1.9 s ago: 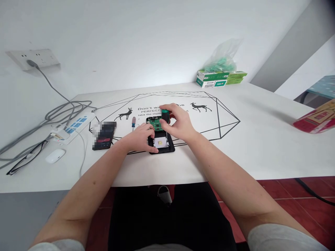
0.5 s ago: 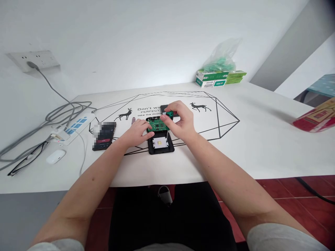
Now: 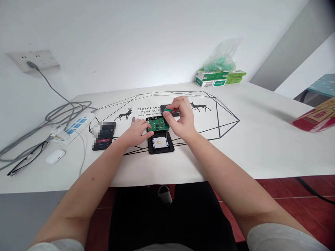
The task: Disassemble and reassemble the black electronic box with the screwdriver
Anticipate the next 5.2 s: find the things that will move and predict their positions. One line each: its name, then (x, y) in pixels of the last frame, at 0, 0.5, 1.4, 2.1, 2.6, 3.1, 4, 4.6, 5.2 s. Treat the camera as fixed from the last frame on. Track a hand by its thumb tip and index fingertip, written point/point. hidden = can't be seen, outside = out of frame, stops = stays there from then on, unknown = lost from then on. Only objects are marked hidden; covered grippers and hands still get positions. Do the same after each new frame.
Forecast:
green and black screwdriver: (167, 120) (167, 120) (167, 120) (167, 120) (167, 121) (166, 120) (168, 122) (169, 121) (184, 116)
left hand: (153, 132)/(151, 132) (143, 125)/(144, 124) (145, 128)/(148, 126) (146, 128)/(148, 126) (146, 128)/(149, 127) (156, 137)/(159, 136) (162, 148)/(159, 145) (163, 148)/(159, 145) (163, 144)/(162, 140)
right hand: (165, 111)/(167, 110) (160, 115)/(162, 113) (158, 114)/(167, 111) (160, 114)/(168, 110) (166, 113)/(163, 114) (166, 112)/(160, 112) (164, 119)/(168, 113) (165, 116)/(171, 113) (179, 110)/(182, 106)

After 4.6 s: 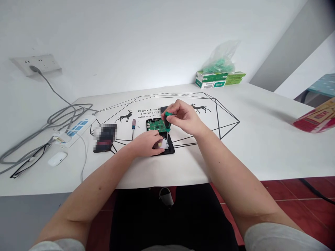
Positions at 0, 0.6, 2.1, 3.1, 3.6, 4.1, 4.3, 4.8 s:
green and black screwdriver: (168, 123) (183, 118) (180, 123) (180, 123) (181, 125) (153, 111) (153, 115) (153, 112)
black box cover with label: (164, 145) (163, 141) (156, 125) stops
black box body with green circuit board: (157, 126) (157, 126) (157, 133) stops
left hand: (163, 149)/(160, 147) (163, 145)/(162, 142) (148, 133)/(150, 121) (146, 130)/(149, 121) (137, 126)/(141, 128) (134, 121)/(138, 120) stops
right hand: (165, 118)/(171, 115) (178, 112)/(182, 108) (163, 135)/(155, 121) (155, 129)/(155, 121) (175, 124)/(185, 125) (158, 113)/(161, 111) (156, 120)/(156, 116) (158, 115)/(160, 112)

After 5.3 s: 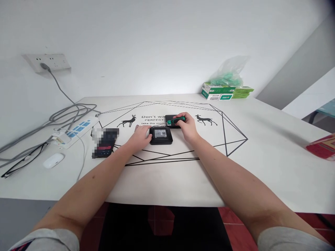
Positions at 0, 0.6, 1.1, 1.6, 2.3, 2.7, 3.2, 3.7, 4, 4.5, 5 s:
green and black screwdriver: (172, 122) (171, 123) (173, 122) (172, 123) (171, 123) (171, 123) (172, 122) (174, 121) (174, 121) (165, 126) (158, 128)
left hand: (150, 134)/(152, 127) (154, 135)/(154, 129) (153, 135)/(153, 128) (147, 135)/(152, 129) (145, 138)/(154, 128) (147, 133)/(153, 128) (149, 128)/(152, 130) (151, 127)/(153, 130) (151, 127)/(154, 130) (135, 127)/(140, 127) (136, 130)/(142, 130)
right hand: (177, 123)/(178, 117) (176, 124)/(176, 118) (178, 123)/(178, 117) (177, 122)/(178, 117) (176, 123)/(177, 118) (176, 123)/(177, 118) (176, 121)/(178, 117) (177, 119)/(179, 116) (177, 120)/(178, 116) (167, 123)/(170, 118) (161, 127)/(164, 122)

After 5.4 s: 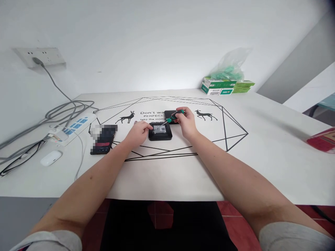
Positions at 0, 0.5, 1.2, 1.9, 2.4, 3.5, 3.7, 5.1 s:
green and black screwdriver: (172, 119) (171, 119) (171, 119) (157, 124) (181, 114) (185, 114) (184, 114) (182, 117)
left hand: (145, 128)/(152, 130) (146, 131)/(153, 134) (145, 131)/(153, 135) (135, 127)/(143, 127) (146, 128)/(150, 128) (150, 132)/(153, 130) stops
right hand: (175, 115)/(177, 110) (175, 116)/(175, 112) (175, 116)/(176, 112) (159, 125)/(161, 120) (184, 109)/(187, 107) (190, 111)/(191, 107) (189, 111)/(190, 107) (185, 112)/(188, 112)

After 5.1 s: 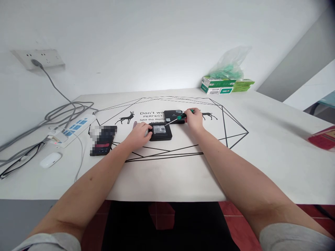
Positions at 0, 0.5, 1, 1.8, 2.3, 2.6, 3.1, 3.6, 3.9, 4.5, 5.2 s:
green and black screwdriver: (182, 116) (184, 117) (185, 114) (179, 114) (175, 113) (172, 114) (176, 113) (174, 113) (174, 114) (178, 115) (180, 114)
black box cover with label: (160, 130) (160, 130) (160, 130) (163, 135) (163, 136) (163, 136) (163, 135) (163, 135) (162, 136) (166, 138) (168, 138)
black box body with green circuit board: (160, 138) (160, 138) (161, 138) (164, 144) (164, 145) (164, 145) (164, 144) (164, 145) (163, 145) (167, 147) (169, 148)
left hand: (150, 132)/(153, 131) (150, 132)/(152, 131) (159, 142)/(155, 123) (162, 148)/(156, 125) (162, 151)/(156, 128) (162, 151)/(157, 128) (162, 151)/(156, 128) (161, 151)/(156, 127) (160, 151)/(155, 127) (163, 154)/(157, 129) (165, 153)/(159, 129)
right hand: (185, 112)/(188, 111) (186, 111)/(190, 112) (187, 109)/(194, 108) (182, 105)/(186, 100) (172, 112)/(174, 102) (174, 111)/(170, 102) (171, 110)/(179, 105) (177, 108)/(172, 102) (179, 106)/(173, 103) (170, 110)/(178, 107) (172, 111)/(179, 107)

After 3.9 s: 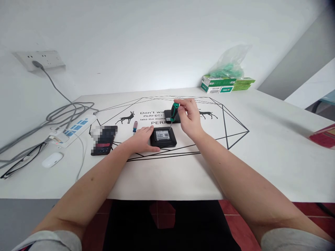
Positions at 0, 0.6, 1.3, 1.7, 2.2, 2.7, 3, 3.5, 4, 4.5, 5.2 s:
green and black screwdriver: (174, 114) (178, 114) (180, 113) (178, 114) (168, 122) (164, 126) (165, 127) (167, 127) (164, 127) stops
black box cover with label: (163, 135) (166, 137) (168, 138) (169, 138) (169, 139) stops
black box body with green circuit board: (164, 144) (167, 147) (169, 147) (170, 147) (170, 148) (171, 151) stops
left hand: (161, 150)/(156, 127) (163, 153)/(157, 128) (165, 153)/(159, 129) (165, 154)/(160, 129) (165, 154)/(162, 132) (167, 155)/(163, 132) (167, 155)/(165, 131) (167, 155)/(163, 131) (166, 155)/(161, 129) stops
right hand: (179, 105)/(173, 102) (170, 110)/(178, 106) (172, 110)/(178, 106) (171, 113)/(175, 106) (161, 119)/(166, 109) (158, 126)/(159, 116) (160, 123)/(161, 118) (161, 122)/(167, 118) (167, 123)/(161, 120) (165, 121)/(166, 118) (168, 122)/(159, 121)

